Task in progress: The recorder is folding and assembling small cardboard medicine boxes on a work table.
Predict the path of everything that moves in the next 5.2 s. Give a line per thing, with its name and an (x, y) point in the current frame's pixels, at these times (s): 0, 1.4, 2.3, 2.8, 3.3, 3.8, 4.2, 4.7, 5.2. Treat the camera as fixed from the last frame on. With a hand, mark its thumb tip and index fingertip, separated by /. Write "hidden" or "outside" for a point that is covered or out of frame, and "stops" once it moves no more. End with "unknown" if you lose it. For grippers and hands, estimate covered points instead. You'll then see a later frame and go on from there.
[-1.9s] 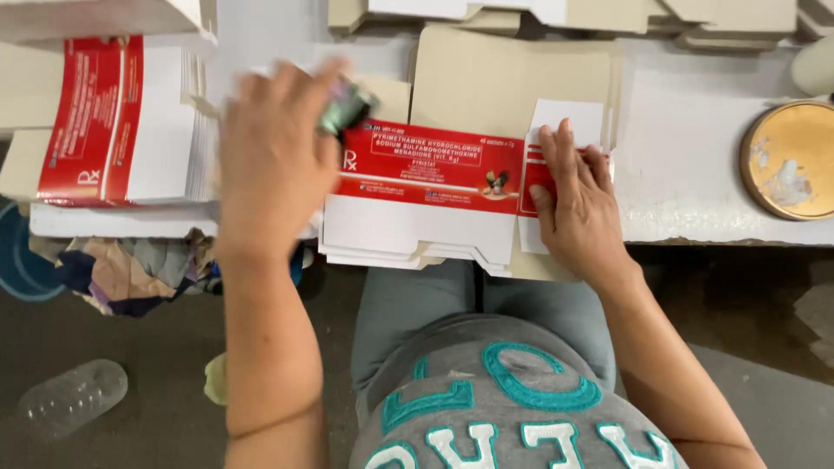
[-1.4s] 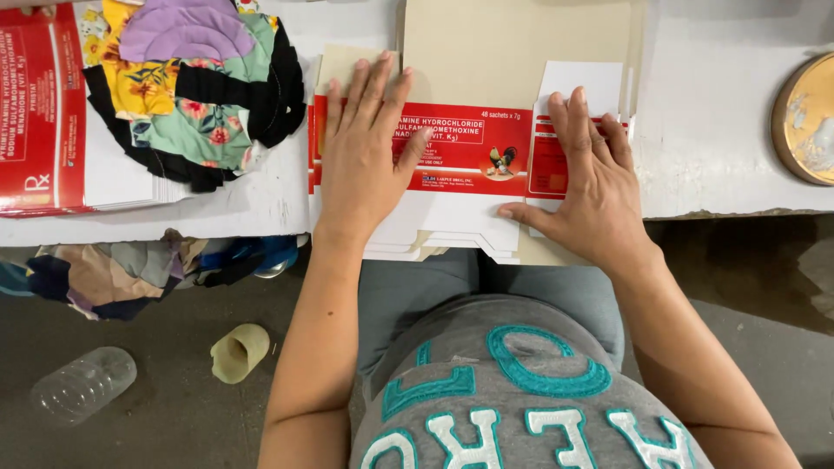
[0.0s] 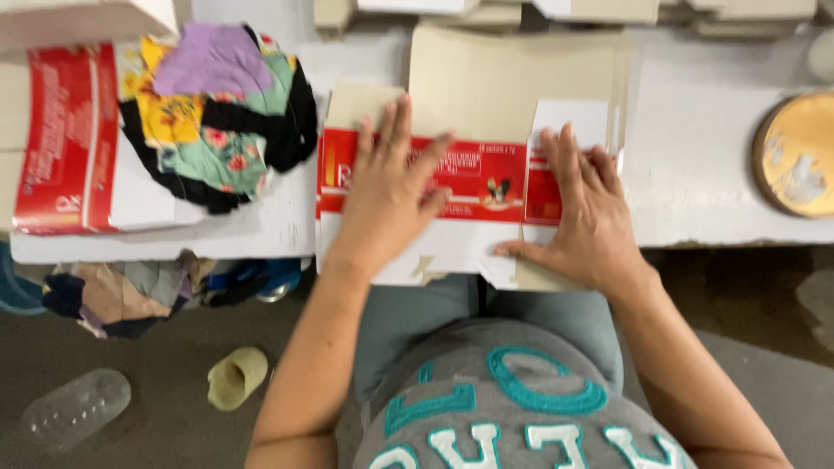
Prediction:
red and white medicine carton: (534, 7) (477, 145) (484, 150) (490, 155) (514, 147) (513, 144) (509, 143) (494, 141) (484, 143)
left hand: (455, 193)/(454, 134) (380, 147)/(375, 121) (401, 153)/(370, 94) (478, 144)/(487, 103) (519, 144)/(504, 118) (520, 139)/(503, 122) (520, 136)/(511, 118) (518, 138)/(510, 118) (518, 140)/(507, 123)
right hand: (496, 260)/(572, 131) (518, 192)/(541, 119) (493, 233)/(547, 124) (486, 233)/(546, 128) (782, 184)/outside (772, 187)/(813, 170) (654, 167)/(700, 126) (538, 174)/(542, 130) (527, 188)/(533, 142)

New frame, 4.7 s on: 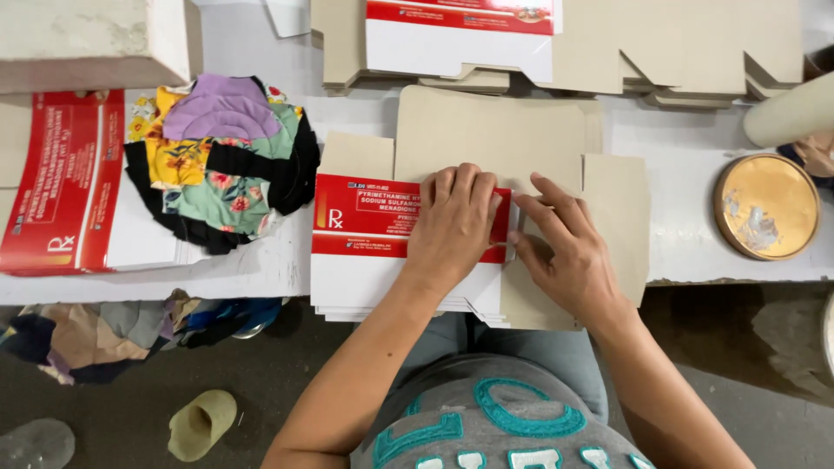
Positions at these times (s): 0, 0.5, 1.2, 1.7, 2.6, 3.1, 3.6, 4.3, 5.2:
red and white medicine carton: (476, 208) (470, 209) (475, 213) (471, 210) (473, 212) (472, 215) (458, 212) stops
left hand: (496, 198)/(487, 181) (496, 200)/(485, 184) (493, 199)/(484, 184) (491, 200)/(483, 184) (486, 196)/(478, 187) (474, 209)/(479, 183) (479, 201)/(479, 189) (487, 196)/(479, 184) (312, 139)/(304, 107)
right hand: (515, 233)/(518, 194) (506, 245)/(510, 204) (501, 261)/(512, 211) (494, 245)/(505, 195) (496, 307)/(504, 261) (645, 251)/(686, 193) (510, 240)/(522, 186) (479, 293)/(529, 178) (517, 234)/(544, 174)

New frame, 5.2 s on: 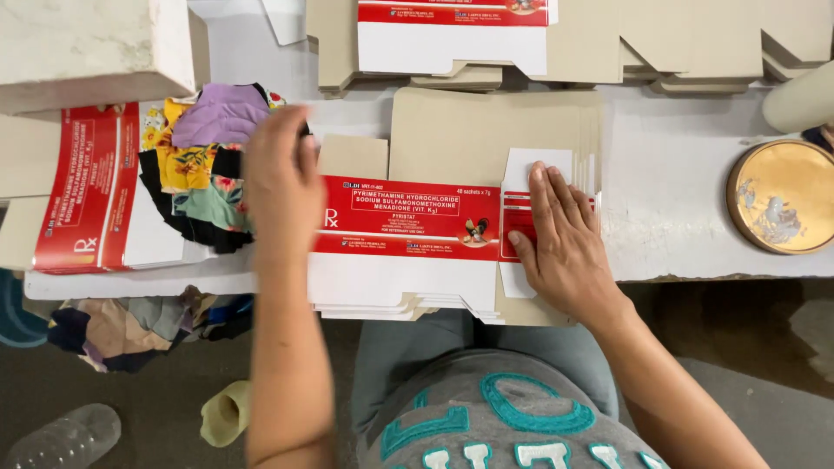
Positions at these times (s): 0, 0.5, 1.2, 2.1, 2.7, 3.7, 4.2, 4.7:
multicolored patchwork cloth pad: (219, 164) (399, 210) (410, 276) (266, 148) stops
red and white medicine carton: (542, 31) (542, 31) hidden (534, 31) (449, 207) (475, 206) (477, 206) (483, 206)
left hand: (312, 143)/(303, 112) (457, 221)/(485, 178) (473, 304)/(486, 282) (505, 262)/(499, 189) (442, 210)/(431, 149) (406, 214)/(381, 161) (409, 215)/(383, 161) (492, 196)/(490, 174)
right hand: (514, 232)/(539, 172) (511, 233)/(538, 169) (513, 233)/(538, 173) (526, 97)/(538, 7) (495, 300)/(492, 220) (486, 286)/(536, 184) (484, 287)/(534, 185) (571, 257)/(640, 183)

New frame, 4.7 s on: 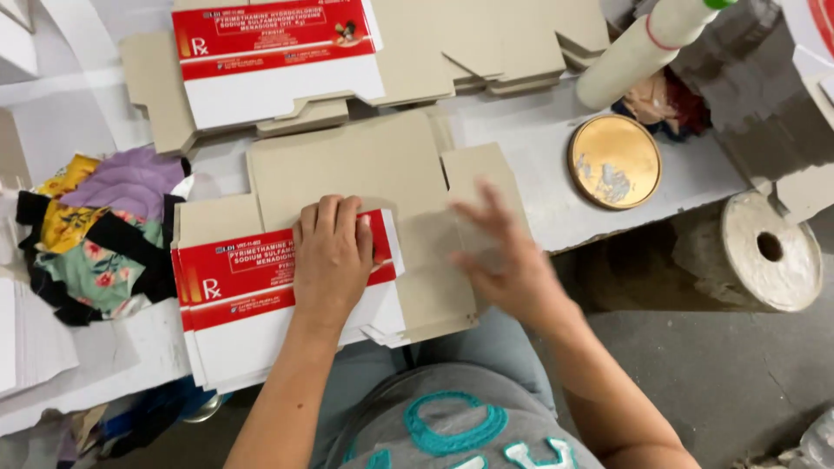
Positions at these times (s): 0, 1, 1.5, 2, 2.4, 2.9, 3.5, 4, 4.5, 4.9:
red and white medicine carton: (354, 237) (361, 228) (348, 234) (350, 233) (350, 236) (347, 240) (354, 236) (333, 244) stops
right hand: (453, 262)/(491, 178) (580, 184)/(618, 167) (399, 236)/(375, 207) (424, 278)/(390, 263) (427, 290)/(391, 275) (407, 245)/(376, 223) (499, 219)/(520, 167) (403, 256)/(394, 203) (385, 317)/(392, 191) (386, 321)/(395, 190)

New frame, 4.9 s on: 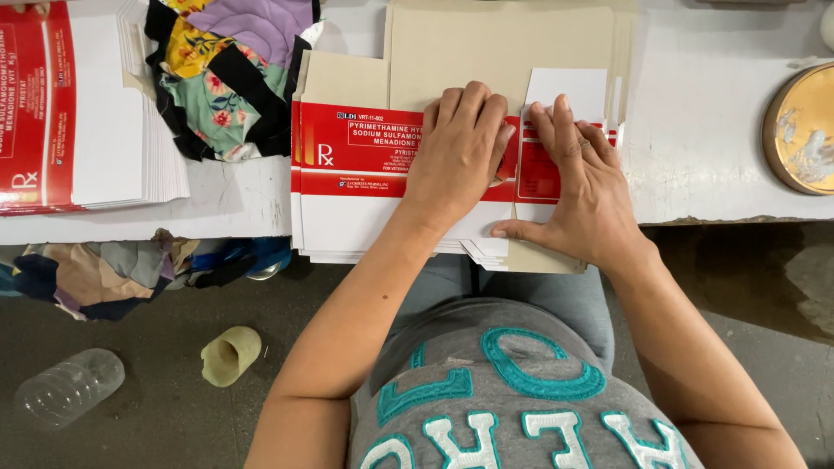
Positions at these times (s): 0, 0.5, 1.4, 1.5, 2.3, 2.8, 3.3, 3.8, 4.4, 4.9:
red and white medicine carton: outside outside outside outside (492, 126) (496, 131) (496, 138) (485, 143) (490, 141) (505, 137)
left hand: (508, 128)/(502, 109) (510, 128)/(501, 109) (529, 209)/(524, 124) (528, 209)/(523, 122) (331, 78)/(320, 25) (417, 147)/(374, 76) (419, 157)/(386, 82) (506, 130)/(509, 97) (522, 123)/(508, 109) (530, 117)/(515, 107)
right hand: (492, 245)/(566, 100) (493, 250)/(565, 103) (565, 11)/outside outside (516, 190)/(559, 98) (510, 229)/(575, 99) (512, 236)/(578, 104) (504, 238)/(579, 110) (769, 174)/(816, 144) (764, 172)/(810, 159)

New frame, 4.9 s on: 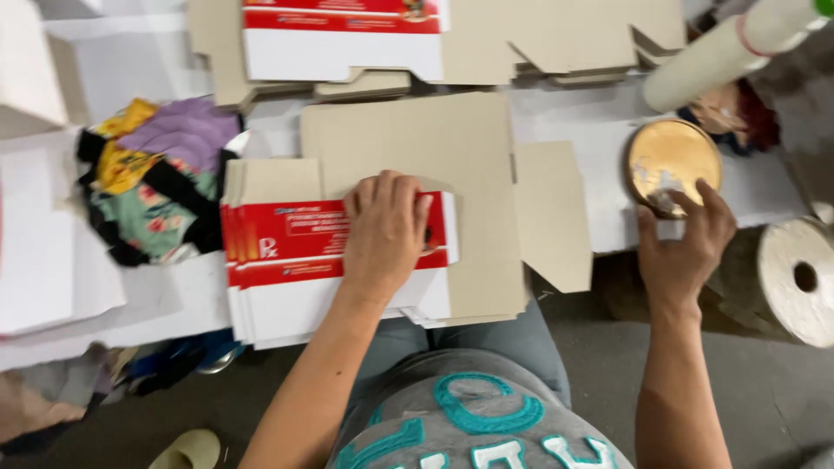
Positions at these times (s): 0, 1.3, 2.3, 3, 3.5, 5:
red and white medicine carton: (417, 215) (410, 223) (406, 222) (394, 225) stops
left hand: (429, 200)/(415, 193) (427, 205)/(413, 192) (425, 205)/(413, 192) (422, 208)/(417, 198) (427, 204)/(416, 196) (447, 250)/(436, 220)
right hand: (634, 214)/(662, 201) (479, 290)/(448, 270) (453, 243)/(439, 208) (467, 248)/(482, 185) (431, 298)/(474, 184) (467, 246)/(471, 185)

